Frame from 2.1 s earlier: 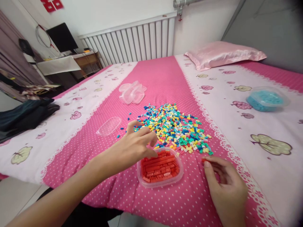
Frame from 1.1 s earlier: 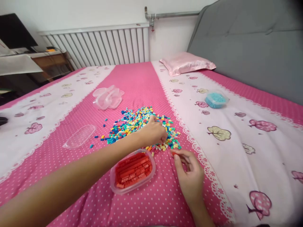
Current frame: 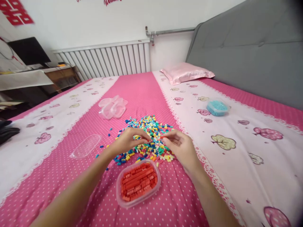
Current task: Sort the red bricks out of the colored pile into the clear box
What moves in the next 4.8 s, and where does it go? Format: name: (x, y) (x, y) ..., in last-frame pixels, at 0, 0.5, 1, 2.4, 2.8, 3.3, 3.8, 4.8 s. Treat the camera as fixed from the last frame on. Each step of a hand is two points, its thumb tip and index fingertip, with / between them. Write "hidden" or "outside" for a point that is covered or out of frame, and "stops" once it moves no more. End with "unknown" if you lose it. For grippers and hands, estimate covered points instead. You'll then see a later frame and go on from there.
small red brick: (162, 137) (143, 139) (144, 140) (142, 143) (143, 144) (145, 142) (134, 160) hidden
small red brick: hidden (137, 139) (139, 140) (139, 143) (140, 144) (142, 143) (131, 160) hidden
left hand: (150, 142)/(151, 142) (138, 140)/(138, 138) (139, 142)/(138, 137) (142, 144)/(137, 145) (140, 145)/(137, 146) (140, 144)/(139, 142) (128, 160)/(136, 160) (122, 183)/(128, 179)
right hand: (162, 139)/(164, 138) (144, 141)/(144, 138) (145, 142)/(145, 140) (143, 146)/(143, 145) (144, 146)/(143, 143) (141, 146)/(147, 140) (167, 143)/(164, 145) (168, 152)/(165, 154)

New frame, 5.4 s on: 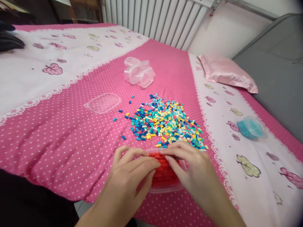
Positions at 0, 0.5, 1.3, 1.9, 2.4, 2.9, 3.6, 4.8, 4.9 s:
left hand: (151, 167)/(163, 170) (150, 163)/(161, 167) (150, 164)/(161, 166) (147, 168)/(157, 167) (150, 171)/(158, 174) (146, 173)/(157, 171) (139, 162)/(143, 157) (167, 179)/(176, 187) (167, 177)/(176, 185)
right hand: (170, 155)/(158, 154) (169, 156)/(161, 156) (168, 158)/(159, 158) (209, 172)/(209, 169) (196, 188)/(190, 180) (154, 115)/(154, 109) (140, 111)/(142, 105) (182, 185)/(178, 186) (182, 181)/(176, 182)

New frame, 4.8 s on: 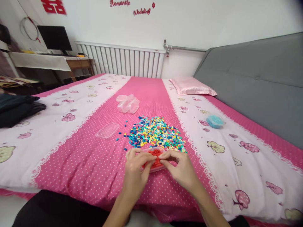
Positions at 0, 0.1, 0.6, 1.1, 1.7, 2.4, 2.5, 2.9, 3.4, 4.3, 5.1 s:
left hand: (152, 159)/(157, 160) (152, 158)/(157, 159) (152, 158)/(155, 155) (148, 153)/(150, 150) (147, 159)/(149, 162) (149, 164)/(151, 165) (148, 164)/(151, 165) (147, 160)/(149, 162) (148, 155)/(150, 159) (149, 157)/(149, 159) (151, 154)/(153, 155)
right hand: (161, 160)/(159, 161) (161, 159)/(159, 160) (163, 156)/(159, 156) (161, 152)/(158, 153) (163, 157)/(160, 158) (161, 157)/(159, 159) (161, 157)/(159, 158) (168, 155)/(164, 157) (159, 158)/(158, 161) (158, 159)/(158, 159) (159, 156)/(158, 157)

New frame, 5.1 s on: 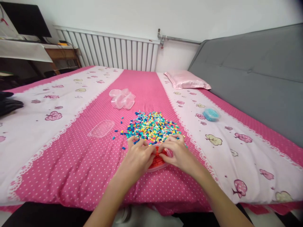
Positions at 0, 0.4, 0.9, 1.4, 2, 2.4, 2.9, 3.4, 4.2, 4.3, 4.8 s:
left hand: (152, 153)/(154, 154) (153, 151)/(153, 156) (149, 151)/(151, 155) (153, 152)/(155, 151) (149, 156)/(153, 149) (152, 156)/(157, 150) (143, 154)/(142, 151) (144, 167)/(149, 163) (141, 166)/(146, 158) (141, 166)/(147, 159) (146, 165)/(148, 164)
right hand: (160, 154)/(159, 155) (161, 152)/(161, 158) (159, 152)/(156, 158) (163, 152)/(163, 157) (168, 147)/(163, 149) (165, 152)/(162, 153) (159, 157)/(159, 157) stops

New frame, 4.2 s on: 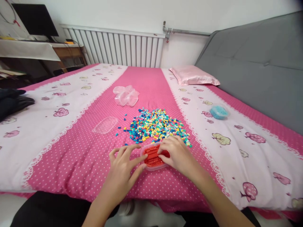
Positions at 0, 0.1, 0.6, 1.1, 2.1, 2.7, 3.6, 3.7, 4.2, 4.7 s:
left hand: (142, 163)/(148, 155) (143, 163)/(149, 157) (147, 162)/(150, 161) (148, 163)/(151, 157) (144, 166)/(148, 160) (150, 166)/(151, 162) (152, 165)/(152, 163) (153, 165)/(152, 163) (150, 164)/(152, 159) (149, 163)/(150, 160)
right hand: (160, 156)/(160, 156) (160, 156)/(161, 157) (161, 156)/(162, 157) (164, 152)/(163, 154) (168, 154)/(156, 156) (157, 156)/(154, 156) (157, 155)/(158, 156) (156, 154)/(158, 156) (157, 152)/(155, 157) (151, 159)/(153, 161)

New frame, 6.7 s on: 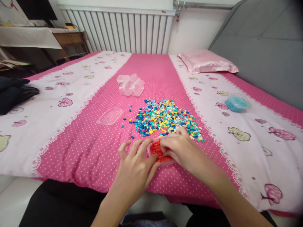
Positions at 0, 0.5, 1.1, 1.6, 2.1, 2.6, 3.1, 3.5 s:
left hand: (158, 159)/(158, 158) (159, 160)/(160, 153) (155, 159)/(159, 152) (155, 160)/(158, 154) (155, 161)/(159, 156) (156, 161)/(157, 156) (158, 165)/(160, 155) (153, 160)/(157, 154)
right hand: (162, 146)/(167, 156) (156, 151)/(160, 157) (156, 150)/(161, 157) (156, 151)/(159, 156) (157, 152)/(159, 156) (155, 151)/(159, 156) (160, 150)/(161, 156) (158, 151)/(158, 155)

